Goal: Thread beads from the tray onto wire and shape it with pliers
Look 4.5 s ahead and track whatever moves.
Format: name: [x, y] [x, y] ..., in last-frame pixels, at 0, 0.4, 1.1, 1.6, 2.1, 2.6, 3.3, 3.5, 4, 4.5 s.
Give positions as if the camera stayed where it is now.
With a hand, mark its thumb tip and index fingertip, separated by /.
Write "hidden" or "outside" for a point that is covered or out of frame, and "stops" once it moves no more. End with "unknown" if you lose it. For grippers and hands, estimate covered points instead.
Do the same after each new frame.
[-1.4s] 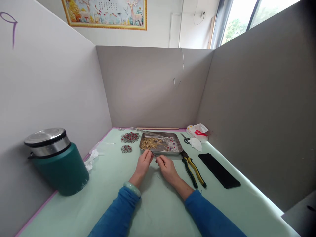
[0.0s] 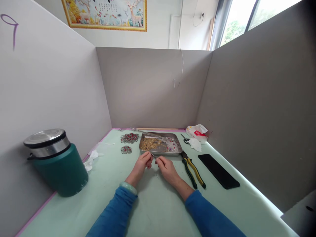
right hand: [158, 159]/[156, 165] [157, 160]/[157, 165] [156, 161]/[157, 166] [156, 159]/[156, 166] [158, 159]/[157, 162] [159, 159]/[157, 158] [159, 159]/[158, 160] [158, 159]/[158, 160] [158, 159]/[157, 163] [157, 158]/[156, 165]

